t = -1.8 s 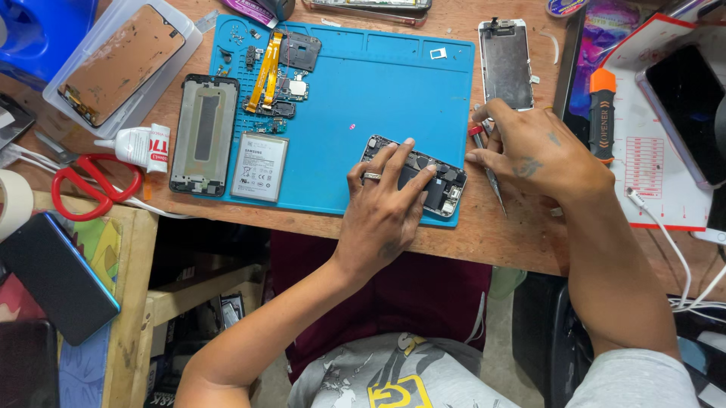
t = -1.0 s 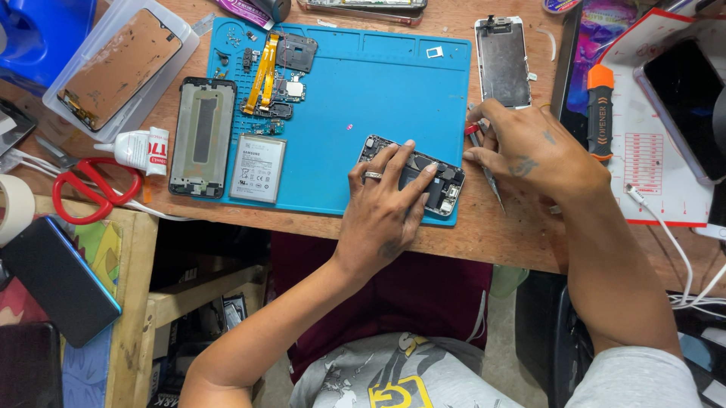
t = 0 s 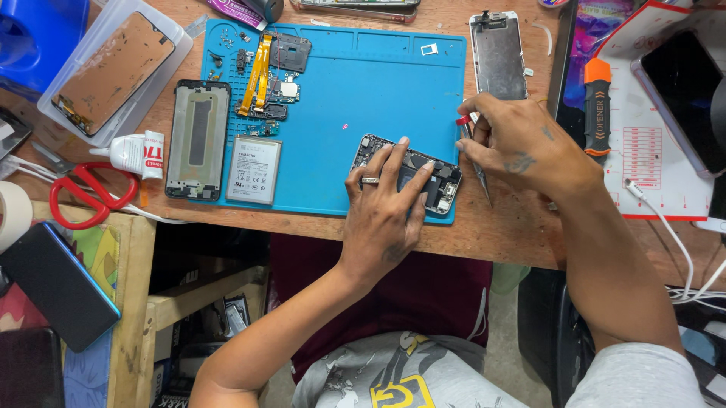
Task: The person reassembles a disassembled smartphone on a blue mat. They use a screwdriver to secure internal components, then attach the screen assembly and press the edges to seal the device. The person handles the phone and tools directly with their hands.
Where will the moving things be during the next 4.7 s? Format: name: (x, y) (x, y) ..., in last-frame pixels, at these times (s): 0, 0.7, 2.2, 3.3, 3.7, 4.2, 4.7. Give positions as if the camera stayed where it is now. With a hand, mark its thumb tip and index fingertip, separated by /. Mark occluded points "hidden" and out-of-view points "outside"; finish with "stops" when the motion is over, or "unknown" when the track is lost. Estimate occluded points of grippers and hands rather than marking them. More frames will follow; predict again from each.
red-capped precision screwdriver: (472, 152) (475, 112) (519, 49) (476, 44) (482, 42) (502, 75) (459, 134)
left hand: (423, 200)/(429, 167) (425, 205)/(427, 167) (444, 211)/(426, 169) stops
right hand: (465, 144)/(466, 115) (464, 106)/(480, 72) (501, 59)/outside (469, 47)/(495, 26) (477, 48)/(501, 22) (484, 84)/(527, 37) (450, 141)/(457, 95)

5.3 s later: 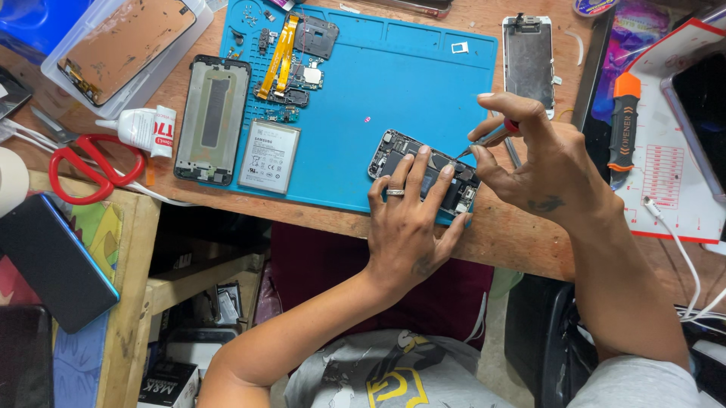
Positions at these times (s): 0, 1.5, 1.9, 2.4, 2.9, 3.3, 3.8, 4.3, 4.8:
red-capped precision screwdriver: (488, 139) (480, 145) (482, 147) (487, 144) (531, 112) (500, 122) (475, 138) (494, 140) (494, 140)
open phone body with black battery: (424, 172) (424, 172) (424, 172) (424, 172) (424, 172) (424, 172) (424, 171) (395, 154) (394, 154)
left hand: (467, 217)/(448, 169) (465, 217)/(448, 170) (465, 216)/(448, 172) (466, 217)/(448, 170) (468, 220)/(439, 176) (462, 220)/(439, 178) (466, 218)/(441, 166) (405, 212)/(409, 161) (420, 214)/(406, 160)
right hand: (476, 149)/(490, 100) (455, 155)/(470, 114) (459, 156)/(478, 129) (465, 154)/(484, 119) (509, 112)/(563, 51) (487, 131)/(523, 45) (466, 143)/(471, 97) (474, 61)/(480, 45) (464, 52)/(468, 40)

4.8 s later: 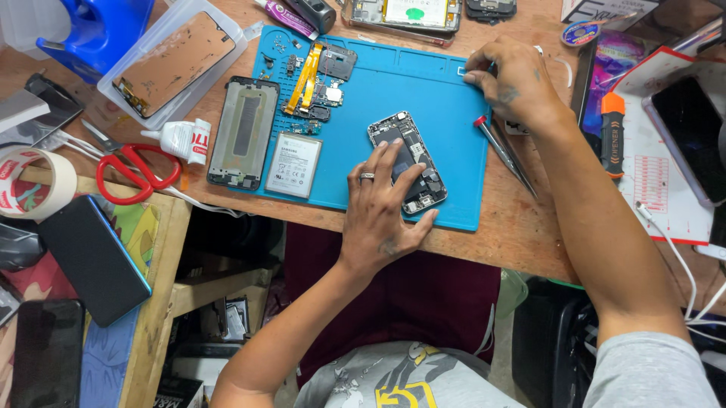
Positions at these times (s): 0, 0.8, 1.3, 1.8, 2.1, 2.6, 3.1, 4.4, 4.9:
small white SIM tray: (463, 71) (462, 70) (464, 72) (465, 73) hidden hidden hidden (435, 147) (432, 147)
right hand: (467, 76)/(471, 65) (470, 79)/(466, 68) (469, 79)/(470, 68) (470, 78)/(473, 67) (467, 77)/(476, 68) (450, 125)/(454, 117) (449, 137)/(444, 132) (440, 139)/(438, 136) (444, 138)/(429, 139)

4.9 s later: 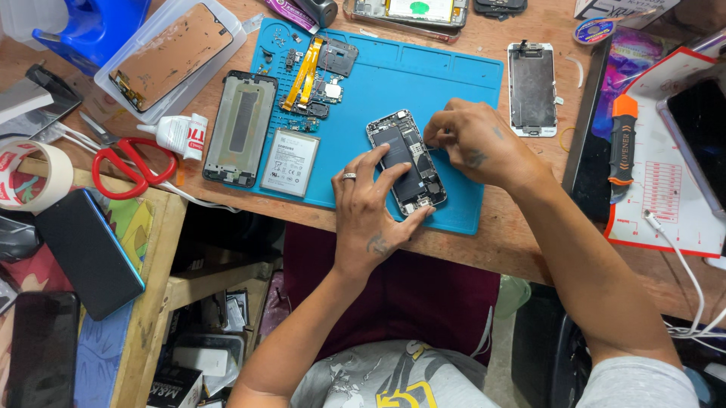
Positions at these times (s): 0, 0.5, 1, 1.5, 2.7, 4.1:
open phone body with black battery: (406, 162) (406, 161) (405, 162) (406, 162) (405, 158) (418, 174)
left hand: (432, 214)/(407, 172) (431, 213)/(406, 171) (433, 214)/(406, 172) (430, 213)/(405, 171) (365, 183)/(356, 159) (383, 185)/(381, 164)
right hand: (445, 138)/(429, 139) (437, 152)/(428, 135) (439, 143)/(432, 133) (443, 141)/(433, 129) (399, 191)/(417, 115) (519, 122)/(570, 93)

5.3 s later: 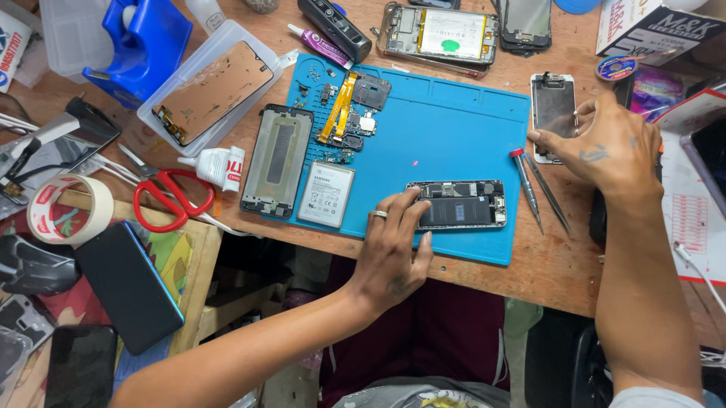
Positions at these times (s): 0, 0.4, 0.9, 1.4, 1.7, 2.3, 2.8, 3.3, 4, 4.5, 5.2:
white-framed phone screen assembly: (555, 117) (557, 111) (564, 105) (562, 102) (577, 79) (481, 206) (469, 282) (440, 268) (393, 203) (406, 197) (409, 189)
left hand: (425, 239)/(425, 204) (423, 251)/(427, 226) (423, 250)/(429, 228) (420, 252)/(426, 232) (420, 252)/(425, 232) (422, 258)/(413, 220) (468, 334)/(462, 272) (453, 314)/(450, 260) (421, 236)/(408, 192) (428, 236)/(406, 165) (428, 228)/(410, 168)
right hand: (534, 144)/(587, 116) (537, 143)/(603, 92) (533, 144)/(594, 86) (565, 131)/(592, 77) (598, 94)/(627, 77) (508, 173)/(499, 149) (465, 261)/(434, 233) (455, 235)/(439, 200) (448, 199)/(445, 189) (442, 204)/(433, 194) (448, 200)/(429, 189)

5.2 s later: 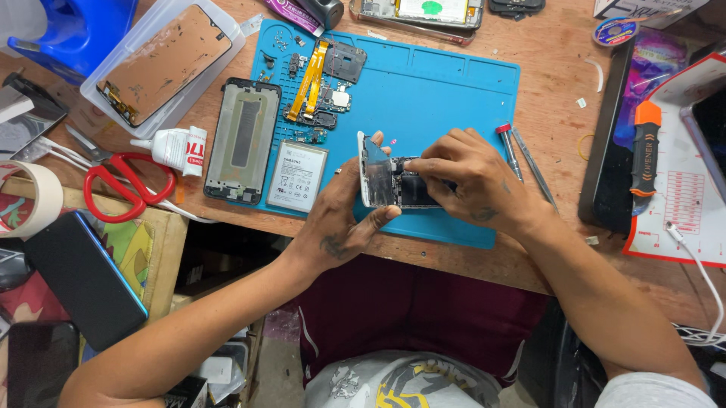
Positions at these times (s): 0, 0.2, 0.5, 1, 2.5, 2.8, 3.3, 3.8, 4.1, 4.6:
right hand: (428, 182)/(406, 171) (429, 181)/(404, 169) (427, 182)/(401, 168) (426, 183)/(405, 172) (418, 207)/(404, 171) (419, 208)/(402, 173) (421, 206)/(403, 174) (422, 202)/(402, 176) (428, 196)/(404, 176) (431, 196)/(406, 173)

